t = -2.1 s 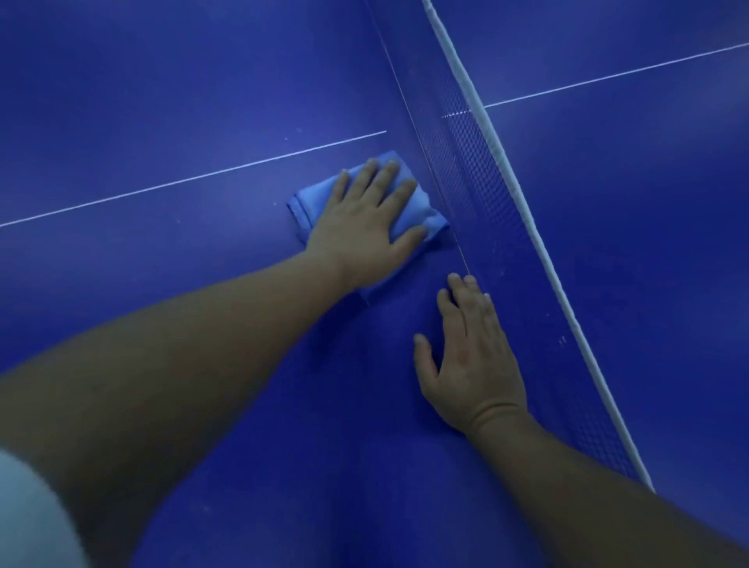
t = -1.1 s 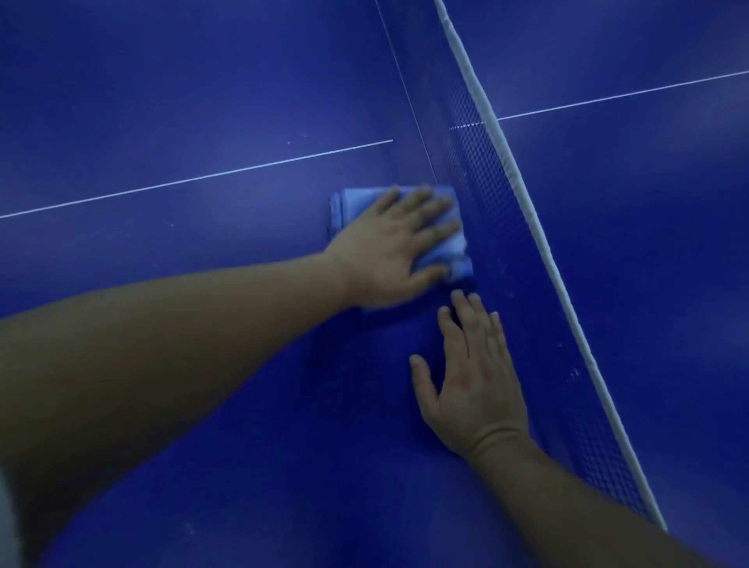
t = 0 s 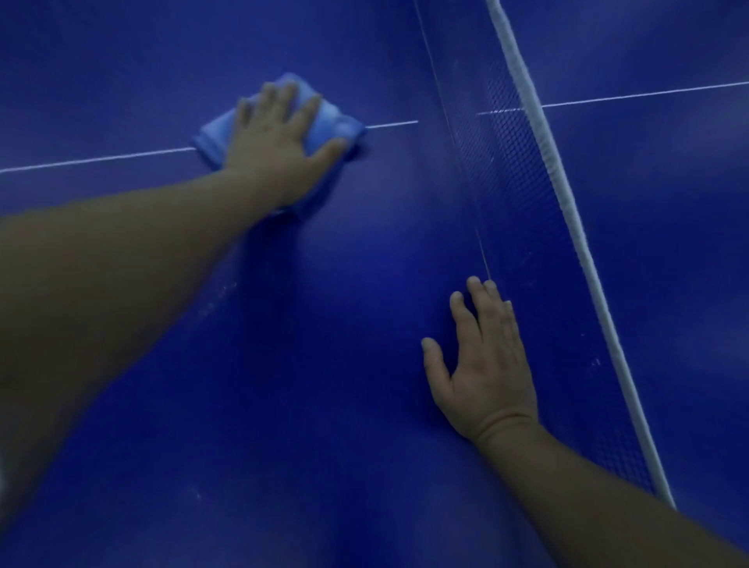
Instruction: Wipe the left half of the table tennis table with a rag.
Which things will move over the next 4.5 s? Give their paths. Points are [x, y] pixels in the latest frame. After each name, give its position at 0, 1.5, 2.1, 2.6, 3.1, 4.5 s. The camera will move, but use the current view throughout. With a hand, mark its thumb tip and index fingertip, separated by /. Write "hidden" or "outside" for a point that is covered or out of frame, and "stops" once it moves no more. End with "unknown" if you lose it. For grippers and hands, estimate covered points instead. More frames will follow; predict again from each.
folded light blue rag: [280, 143] [217, 298] [116, 199] [214, 362] [225, 453] [165, 554]
left hand: [339, 141]/[309, 101] [266, 320]/[264, 256] [176, 185]/[146, 145] [265, 388]/[269, 319] [268, 487]/[285, 414] outside/[229, 492]
right hand: [432, 336]/[461, 295] [340, 271]/[363, 219] [341, 272]/[365, 219] [341, 271]/[365, 219] [340, 271]/[365, 219] [291, 388]/[303, 322]

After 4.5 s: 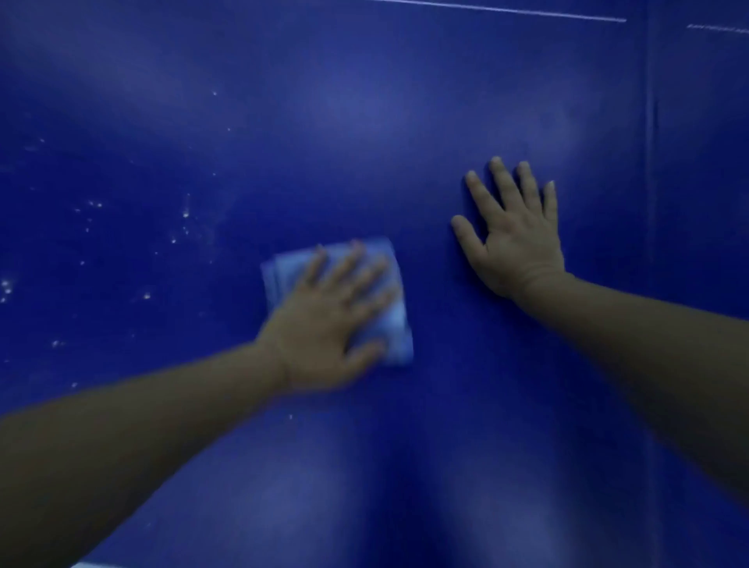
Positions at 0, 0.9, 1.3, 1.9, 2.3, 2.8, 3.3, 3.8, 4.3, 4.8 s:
folded light blue rag: [338, 307] [321, 367] [246, 301] [260, 477] [272, 514] [223, 537] [263, 499] [205, 507] [100, 469] [98, 403]
left hand: [376, 336]/[390, 282] [372, 383]/[367, 323] [302, 297]/[278, 248] [283, 520]/[317, 465] [313, 554]/[331, 489] outside/[287, 513] [310, 529]/[310, 462] [257, 519]/[245, 452] [162, 468]/[145, 408] [157, 397]/[143, 341]
right hand: [457, 219]/[473, 175] [458, 218]/[476, 174] [456, 223]/[476, 181] [405, 385]/[421, 333] [405, 387]/[423, 333] [372, 423]/[401, 368] [359, 435]/[389, 379] stops

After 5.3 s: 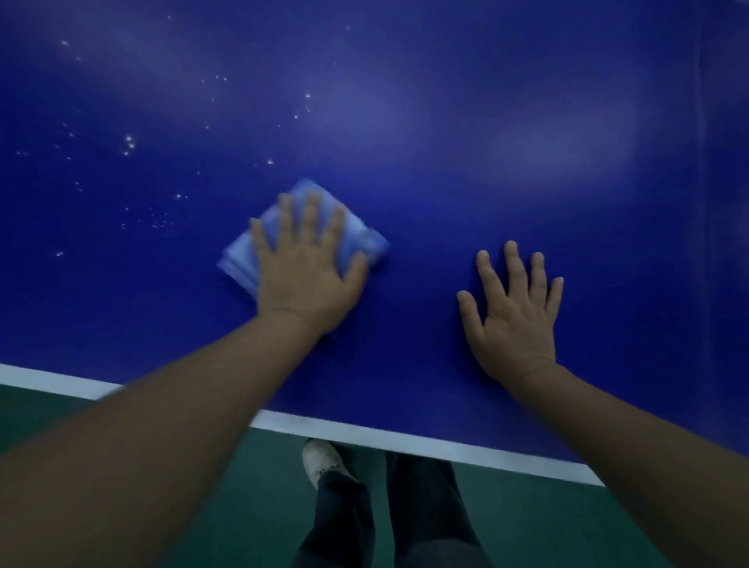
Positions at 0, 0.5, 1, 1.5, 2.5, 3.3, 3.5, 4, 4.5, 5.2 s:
folded light blue rag: [303, 252] [264, 190] [296, 152] [334, 232] [337, 165] [353, 42] [366, 88] outside outside outside
left hand: [362, 254]/[337, 205] [324, 189]/[299, 148] [347, 158]/[329, 113] [374, 257]/[381, 203] [369, 195]/[386, 152] [400, 48]/[387, 10] [386, 117]/[408, 82] outside outside [386, 11]/outside
right hand: [464, 295]/[484, 255] [418, 166]/[433, 133] [420, 165]/[434, 132] [419, 168]/[432, 135] [419, 169]/[431, 138] [462, 65]/[476, 44] stops

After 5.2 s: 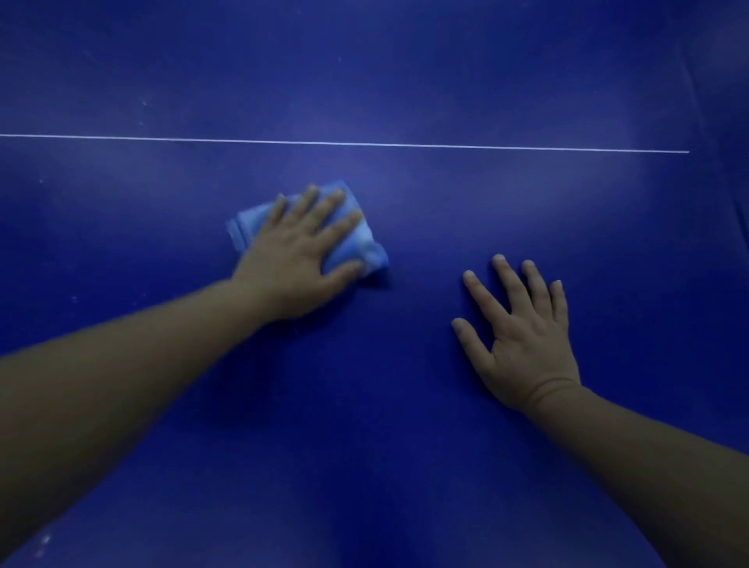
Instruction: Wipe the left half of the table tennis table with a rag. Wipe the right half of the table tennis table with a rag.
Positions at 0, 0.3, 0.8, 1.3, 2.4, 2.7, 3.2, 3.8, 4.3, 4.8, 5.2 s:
folded light blue rag: [308, 241] [310, 267] [287, 357] [254, 350] [325, 232] [206, 239] [236, 270] [248, 379] [180, 536] outside [148, 559]
left hand: [357, 263]/[349, 214] [363, 283]/[350, 230] [339, 385]/[339, 321] [312, 360]/[298, 301] [372, 551]/[355, 479] [371, 544]/[353, 475] [361, 546]/[344, 473] outside outside outside outside
right hand: [461, 321]/[472, 274] [462, 321]/[472, 273] [462, 321]/[471, 274] [462, 322]/[472, 275] [280, 233]/[288, 209] [165, 254]/[162, 210] [194, 290]/[186, 242] [186, 396]/[211, 330] [110, 566]/[136, 480] outside outside/[102, 510]

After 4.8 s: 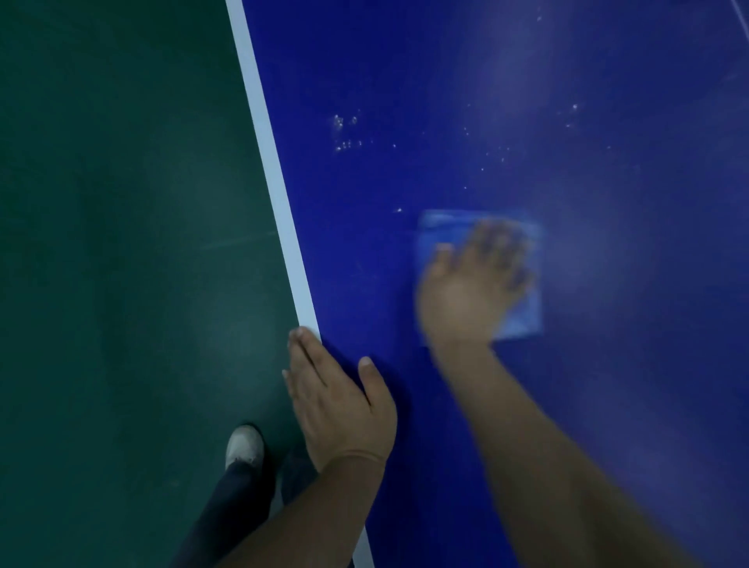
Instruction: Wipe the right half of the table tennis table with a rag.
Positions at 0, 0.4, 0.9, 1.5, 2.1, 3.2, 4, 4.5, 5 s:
folded light blue rag: [480, 276] [532, 289] [569, 279] [585, 229] [446, 177] [734, 257] [702, 130] [685, 100] [648, 108]
left hand: [360, 359]/[300, 331] [344, 385]/[287, 342] [362, 381]/[332, 315] [443, 323]/[436, 267] [440, 321]/[434, 270] [522, 276]/[536, 245] [515, 281]/[529, 250] stops
right hand: [452, 247]/[494, 223] [514, 258]/[558, 245] [559, 249]/[600, 238] [564, 200]/[598, 180] [414, 175]/[419, 137] [727, 221]/outside [693, 104]/[716, 88] [678, 77]/[695, 57] [635, 94]/[645, 68]

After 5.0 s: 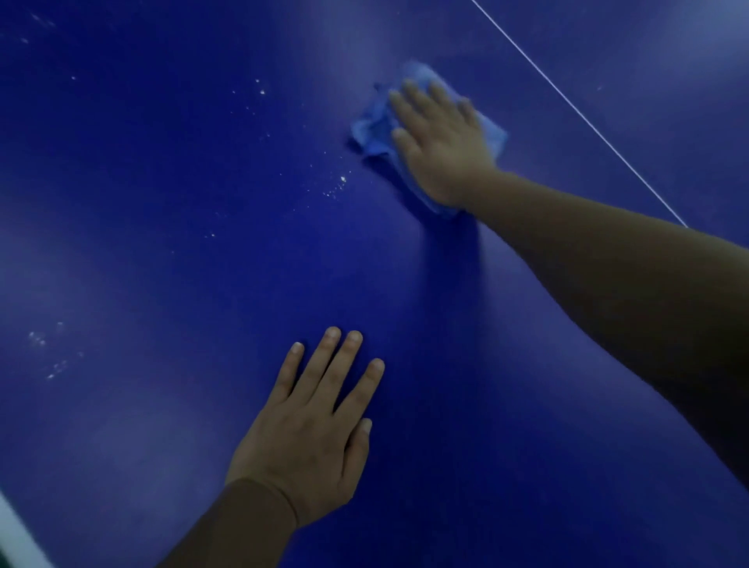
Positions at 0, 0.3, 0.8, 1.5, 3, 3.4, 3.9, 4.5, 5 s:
folded light blue rag: [428, 139] [510, 166] [513, 197] [111, 326] [40, 313] [30, 315] [16, 315] [357, 187] [304, 118]
left hand: [359, 418]/[365, 362] [362, 417]/[368, 362] [365, 415]/[371, 354] [167, 545]/[176, 465] [155, 555]/[168, 471] [153, 554]/[170, 468] [131, 565]/[141, 472] [92, 327]/[121, 270] [104, 325]/[129, 277]
right hand: [406, 134]/[407, 98] [486, 138]/[518, 117] [484, 170]/[516, 146] [57, 346]/[70, 287] outside/[4, 268] outside outside [323, 167]/[348, 137] [271, 99]/[289, 64]

